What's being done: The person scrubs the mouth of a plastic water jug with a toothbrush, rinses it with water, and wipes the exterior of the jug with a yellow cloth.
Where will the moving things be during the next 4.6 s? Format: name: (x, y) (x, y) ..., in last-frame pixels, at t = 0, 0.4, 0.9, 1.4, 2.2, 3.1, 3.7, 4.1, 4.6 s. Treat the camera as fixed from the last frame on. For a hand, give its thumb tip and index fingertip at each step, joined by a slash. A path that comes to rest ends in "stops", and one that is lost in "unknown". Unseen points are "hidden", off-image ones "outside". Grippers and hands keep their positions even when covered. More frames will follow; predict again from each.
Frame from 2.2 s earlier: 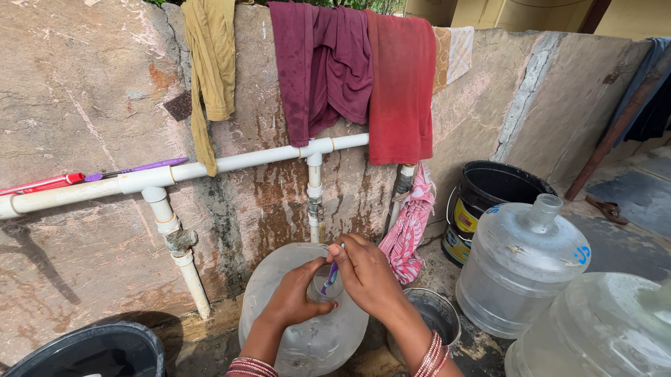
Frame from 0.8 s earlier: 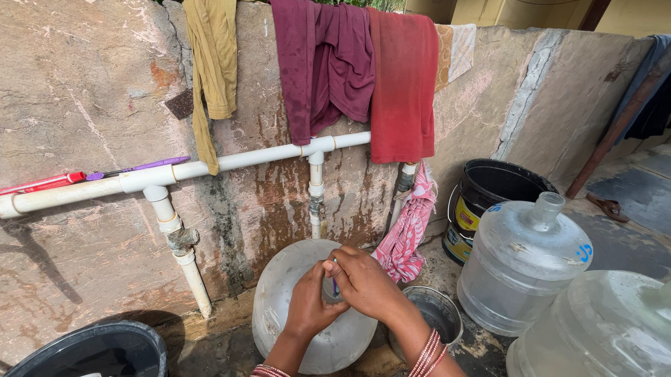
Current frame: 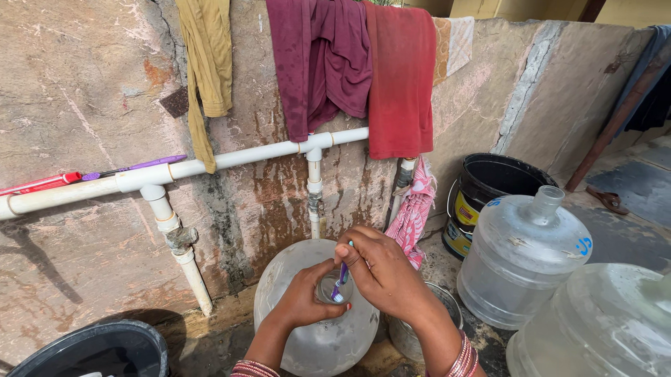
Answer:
purple and white toothbrush: (343, 272) (336, 285) (333, 286) (326, 272) (339, 276) (344, 278) (347, 271) (331, 263) (327, 264)
left hand: (344, 309)/(339, 263) (340, 311)/(340, 273) (336, 309)/(336, 276) (341, 304)/(336, 274) (344, 311)/(339, 264) (346, 298)/(335, 262) (352, 314)/(344, 281) (343, 307)/(342, 273) (340, 304)/(339, 272)
right hand: (341, 250)/(349, 263) (332, 268)/(337, 274) (329, 270)/(334, 274) (320, 273)/(326, 272) (337, 253)/(345, 263) (337, 254)/(344, 264) (351, 238)/(353, 253) (321, 252)/(330, 264) (317, 258)/(327, 268)

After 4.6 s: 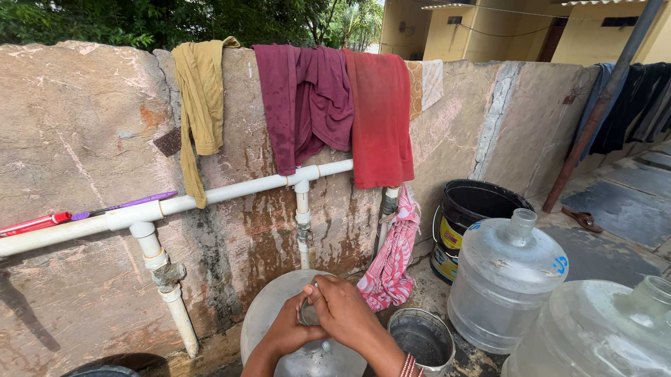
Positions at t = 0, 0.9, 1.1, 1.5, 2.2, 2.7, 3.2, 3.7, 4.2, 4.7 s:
purple and white toothbrush: (316, 290) (320, 302) (322, 302) (308, 299) (322, 299) (323, 301) (324, 304) (315, 296) stops
left hand: (331, 332)/(328, 299) (332, 332)/(321, 282) (336, 335)/(330, 286) (330, 333)/(327, 301) (327, 322)/(314, 285) (321, 332)/(320, 286) (322, 333)/(324, 295) (329, 332)/(328, 303) (325, 335)/(326, 305) (331, 327)/(323, 286)
right hand: (306, 285)/(316, 294) (315, 278)/(322, 287) (318, 274)/(326, 283) (300, 299)/(311, 301) (318, 278)/(324, 290) (317, 276)/(323, 288) (315, 281)/(324, 294) (307, 291)/(319, 299) (309, 291)/(321, 301) (307, 293)/(318, 296)

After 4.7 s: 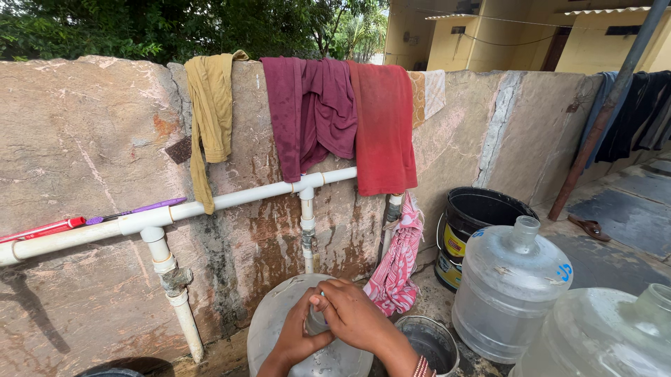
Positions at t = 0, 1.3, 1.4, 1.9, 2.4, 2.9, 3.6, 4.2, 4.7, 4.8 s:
purple and white toothbrush: (322, 299) (330, 301) (339, 294) (337, 300) (332, 303) (332, 313) (346, 299) stops
left hand: (335, 332)/(328, 292) (327, 340)/(328, 292) (327, 340)/(328, 301) (326, 341)/(330, 304) (344, 334)/(327, 289) (332, 347)/(333, 302) (338, 348)/(335, 309) (332, 344)/(333, 311) (336, 339)/(328, 298) (334, 350)/(336, 309)
right hand: (312, 297)/(322, 301) (326, 275)/(332, 289) (342, 268)/(346, 281) (334, 274)/(339, 288) (324, 282)/(331, 292) (322, 284)/(331, 298) (348, 268)/(353, 286) (346, 270)/(348, 287) (350, 265)/(347, 285) (352, 265)/(348, 287)

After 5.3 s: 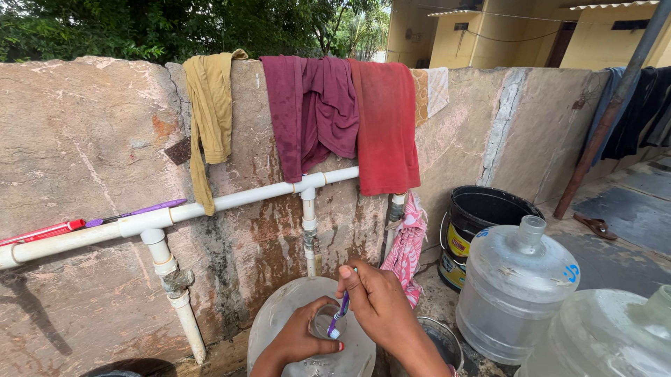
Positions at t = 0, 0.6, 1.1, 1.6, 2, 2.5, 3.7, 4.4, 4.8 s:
purple and white toothbrush: (344, 304) (337, 303) (346, 303) (339, 306) (327, 298) (336, 319) (335, 318) (344, 308) (332, 300)
left hand: (338, 348)/(337, 313) (332, 341)/(330, 307) (331, 343)/(329, 308) (330, 346)/(330, 314) (343, 331)/(327, 295) (333, 353)/(331, 301) (329, 350)/(331, 314) (326, 347)/(331, 310) (335, 334)/(321, 293)
right hand: (346, 272)/(348, 290) (340, 272)/(341, 292) (350, 271)/(348, 293) (340, 276)/(342, 295) (319, 294)/(332, 306) (324, 289)/(331, 309) (324, 288)/(331, 307) (344, 278)/(348, 299) (321, 292)/(329, 307)

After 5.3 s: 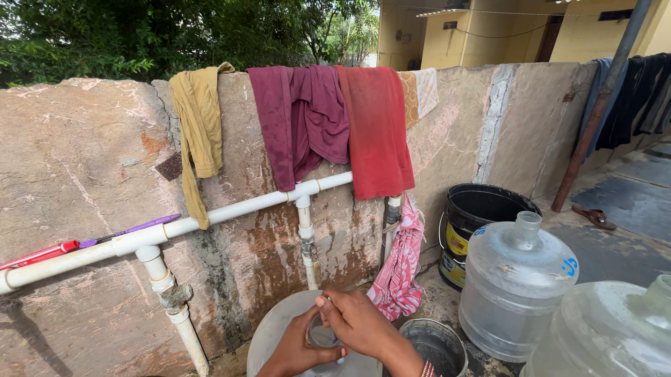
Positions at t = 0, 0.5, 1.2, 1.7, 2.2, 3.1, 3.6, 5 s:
large clear plastic water jug: (313, 343) (308, 348) (312, 358) (313, 358) (312, 351) (310, 336) (301, 340) (268, 375)
purple and white toothbrush: (328, 306) (323, 304) (340, 312) (337, 312) (349, 300) (406, 342) stops
small yellow scrub cloth: hidden hidden outside outside outside outside (385, 343) (265, 312)
left hand: (342, 352)/(336, 313) (334, 349)/(330, 312) (335, 354)/(334, 319) (335, 354)/(335, 316) (335, 353)/(335, 320) (328, 338)/(325, 310) (320, 333)/(313, 302) (241, 330)/(231, 330)
right hand: (316, 299)/(328, 316) (310, 297)/(321, 313) (339, 284)/(344, 303) (332, 288)/(340, 301) (363, 273)/(363, 289) outside (396, 341)/(394, 342) (260, 316)/(258, 304)

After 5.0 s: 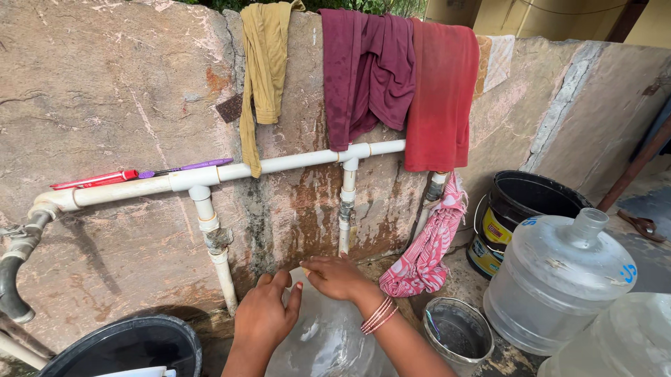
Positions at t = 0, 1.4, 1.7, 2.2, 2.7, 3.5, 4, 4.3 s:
large clear plastic water jug: (320, 333) (313, 330) (316, 330) (309, 333) (318, 337) (304, 333) (317, 331) (320, 329)
small yellow scrub cloth: (307, 271) (389, 335) (340, 305) outside (409, 339) (408, 358) (394, 334) (361, 323)
left hand: (297, 287)/(286, 285) (264, 300)/(254, 296) (252, 310)/(246, 302) (238, 303)/(231, 300) (238, 309)/(233, 303) (227, 305)/(220, 305) (245, 303)/(237, 300) (252, 300)/(243, 298)
right hand: (310, 276)/(306, 264) (396, 331)/(397, 323) (365, 296)/(346, 285) (411, 359)/(385, 366) (426, 328)/(416, 331) (429, 342)/(413, 351) (396, 333)/(399, 322) (371, 335)/(371, 316)

